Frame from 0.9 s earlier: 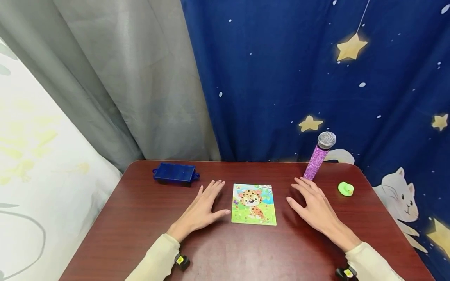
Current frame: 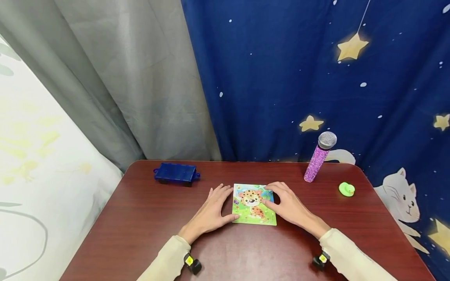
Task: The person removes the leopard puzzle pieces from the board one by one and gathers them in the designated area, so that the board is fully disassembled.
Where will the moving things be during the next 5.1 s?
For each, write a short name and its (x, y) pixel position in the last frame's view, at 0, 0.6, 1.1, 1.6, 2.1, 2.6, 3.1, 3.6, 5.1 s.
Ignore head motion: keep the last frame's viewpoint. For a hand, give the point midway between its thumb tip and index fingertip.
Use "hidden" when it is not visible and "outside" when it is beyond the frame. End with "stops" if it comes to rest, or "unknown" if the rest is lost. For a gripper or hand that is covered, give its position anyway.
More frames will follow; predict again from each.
right hand: (259, 196) (247, 195) (242, 195) (235, 194) (233, 194) (232, 194) (231, 195) (232, 194) (236, 189)

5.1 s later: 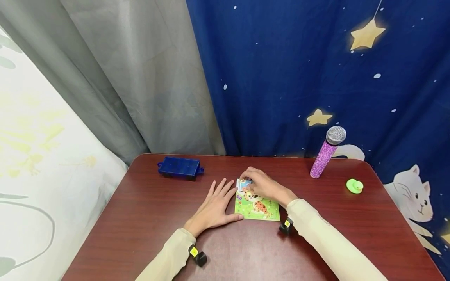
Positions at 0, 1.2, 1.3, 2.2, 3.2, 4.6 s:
sky-blue corner puzzle piece with leopard ear: (245, 185) (256, 186) (259, 187) (280, 198) (290, 196) (292, 194)
right hand: (239, 184) (250, 185) (253, 186) (278, 194) (286, 191) (288, 189)

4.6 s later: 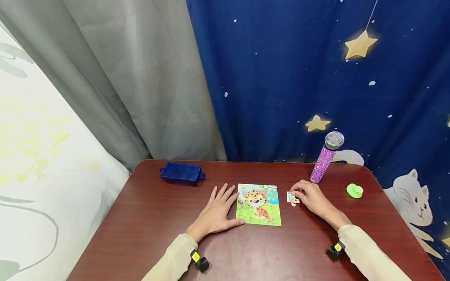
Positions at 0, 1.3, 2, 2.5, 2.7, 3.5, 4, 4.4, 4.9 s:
right hand: (288, 193) (280, 191) (258, 193) (252, 194) (250, 195) (248, 197) (248, 194) (254, 190) (254, 192)

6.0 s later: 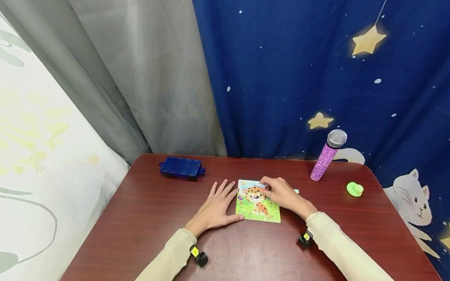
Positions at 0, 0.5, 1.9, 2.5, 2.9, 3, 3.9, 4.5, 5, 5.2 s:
edge puzzle piece with leopard forehead: (258, 187) (258, 187) (258, 189) (259, 188) (264, 181) (268, 183) (303, 187) (311, 192) (313, 197) (312, 197)
right hand: (256, 190) (254, 191) (256, 188) (257, 188) (263, 182) (267, 182) (304, 186) (314, 189) (315, 193) (314, 194)

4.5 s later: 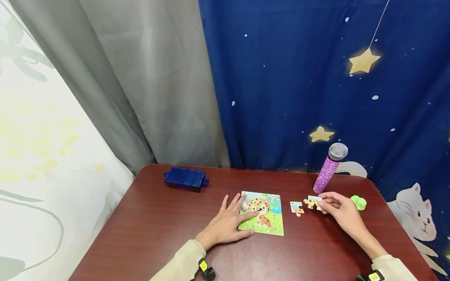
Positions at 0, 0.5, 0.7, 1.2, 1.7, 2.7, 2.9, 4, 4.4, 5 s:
right hand: (316, 200) (318, 204) (317, 205) (314, 206) (314, 208) (309, 202) (293, 201) (265, 202) stops

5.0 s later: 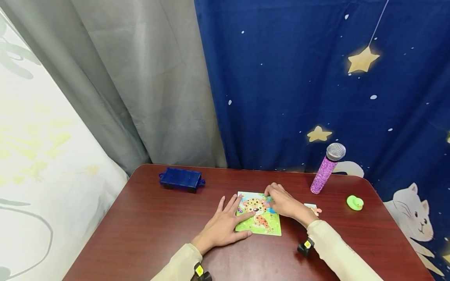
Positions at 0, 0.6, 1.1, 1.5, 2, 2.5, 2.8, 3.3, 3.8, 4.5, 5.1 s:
green and blue corner puzzle piece: (269, 200) (271, 198) (273, 201) (288, 204) (308, 202) (323, 205) (330, 206) (333, 211) (331, 212) (328, 211) (327, 214)
left hand: (250, 223) (250, 223) (250, 223) (249, 223) (248, 223) (245, 221) (243, 218) (237, 215) stops
right hand: (263, 202) (265, 196) (270, 199) (284, 201) (305, 197) (320, 201) (328, 202) (329, 206) (327, 207) (325, 207) (318, 203)

